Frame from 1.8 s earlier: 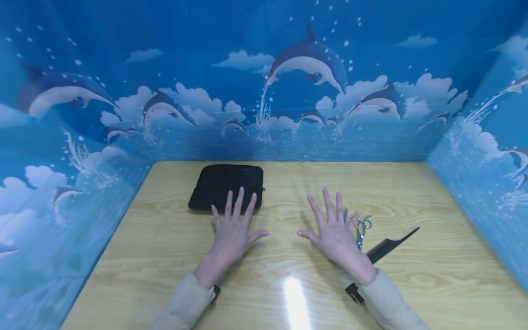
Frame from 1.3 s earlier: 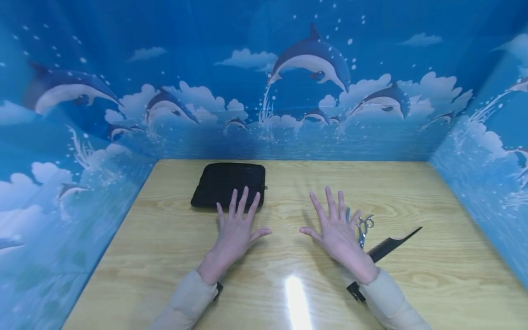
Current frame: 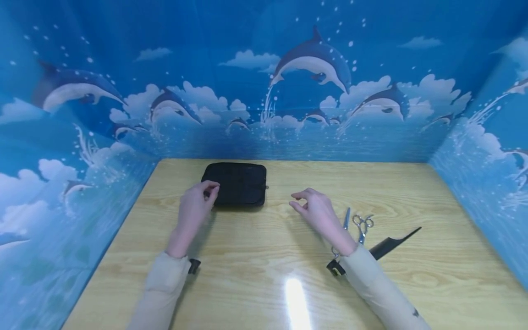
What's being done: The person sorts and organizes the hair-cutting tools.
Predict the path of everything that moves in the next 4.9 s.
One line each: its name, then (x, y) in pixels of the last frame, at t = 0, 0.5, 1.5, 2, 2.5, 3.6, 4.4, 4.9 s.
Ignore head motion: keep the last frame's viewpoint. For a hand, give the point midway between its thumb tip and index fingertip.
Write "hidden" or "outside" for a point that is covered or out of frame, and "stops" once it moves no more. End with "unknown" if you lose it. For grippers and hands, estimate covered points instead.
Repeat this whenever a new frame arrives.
open black zippered tool case: (233, 184) (233, 184) (232, 185) (231, 187) (232, 187) (234, 190) (236, 192) (238, 194)
left hand: (218, 186) (200, 182) (199, 185) (198, 186) (199, 188) (200, 189) (202, 193) (204, 194)
right hand: (290, 200) (272, 188) (259, 184) (259, 186) (260, 187) (262, 190) (265, 193) (267, 194)

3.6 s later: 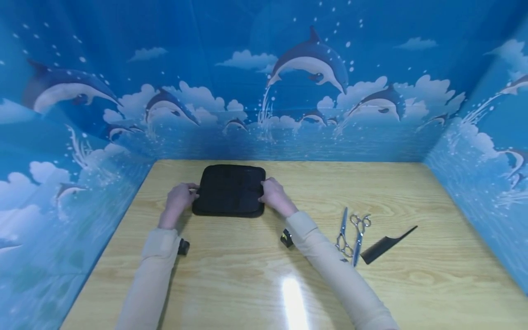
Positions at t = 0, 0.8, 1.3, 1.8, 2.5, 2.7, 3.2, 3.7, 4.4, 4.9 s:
open black zippered tool case: (231, 191) (234, 193) (236, 195) (236, 196) (238, 198) (238, 198) (239, 199) (241, 200) (243, 201) (244, 202)
left hand: (197, 190) (199, 194) (201, 195) (202, 196) (203, 197) (203, 198) (205, 199) (206, 201) (208, 203) (210, 204)
right hand: (260, 190) (263, 193) (265, 195) (266, 196) (267, 197) (268, 198) (269, 199) (271, 200) (273, 201) (276, 202)

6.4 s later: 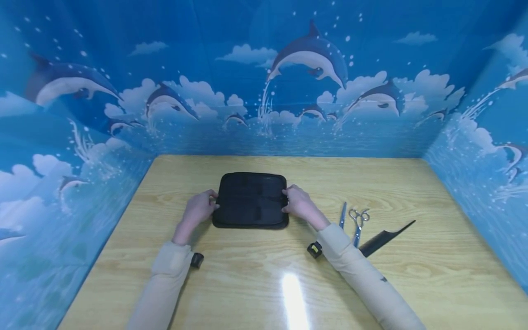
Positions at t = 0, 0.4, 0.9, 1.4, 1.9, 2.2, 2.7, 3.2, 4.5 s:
open black zippered tool case: (252, 200) (252, 200) (256, 202) (257, 203) (260, 203) (262, 204) (263, 205) (265, 206) (273, 209)
left hand: (217, 201) (217, 201) (221, 203) (222, 204) (225, 205) (227, 206) (228, 206) (229, 207) (237, 209)

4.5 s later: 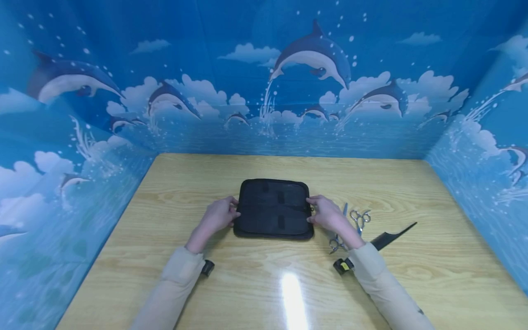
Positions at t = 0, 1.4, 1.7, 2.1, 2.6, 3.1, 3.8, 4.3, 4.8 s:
open black zippered tool case: (274, 209) (281, 212) stops
left hand: (237, 209) (245, 213) stops
right hand: (306, 209) (314, 213) (316, 213) (318, 214) (318, 215) (320, 212) (358, 224) (379, 231) (380, 238)

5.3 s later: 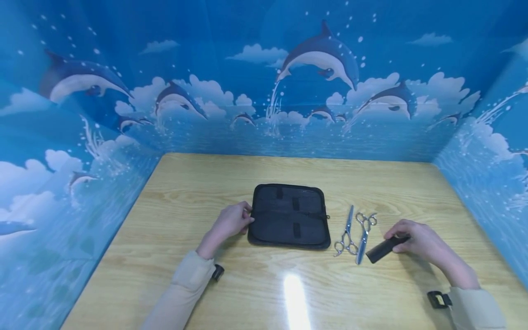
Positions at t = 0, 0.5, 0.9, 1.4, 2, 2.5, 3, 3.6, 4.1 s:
black tail comb: (395, 241) (396, 243) (398, 245) (401, 246) (397, 245) (386, 227) (355, 216) (327, 216) (312, 216)
left hand: (252, 215) (252, 215) (252, 215) (252, 215) (250, 204) (257, 195) (267, 197) (277, 204) (285, 209)
right hand: (389, 246) (391, 249) (392, 252) (393, 254) (391, 246) (380, 224) (350, 210) (322, 209) (309, 211)

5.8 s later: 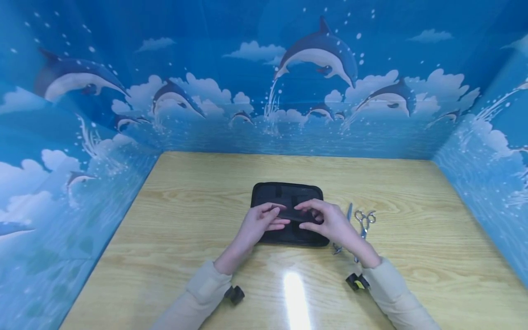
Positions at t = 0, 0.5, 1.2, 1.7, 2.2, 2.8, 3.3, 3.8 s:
black tail comb: (303, 216) (297, 211) (271, 204) (259, 204) (252, 209) (249, 213) (251, 218) (252, 220)
left hand: (282, 208) (274, 205) (244, 196) (233, 198) (225, 202) (223, 206) (226, 209) (227, 212)
right hand: (297, 218) (304, 205) (323, 202) (319, 216) (318, 223) stops

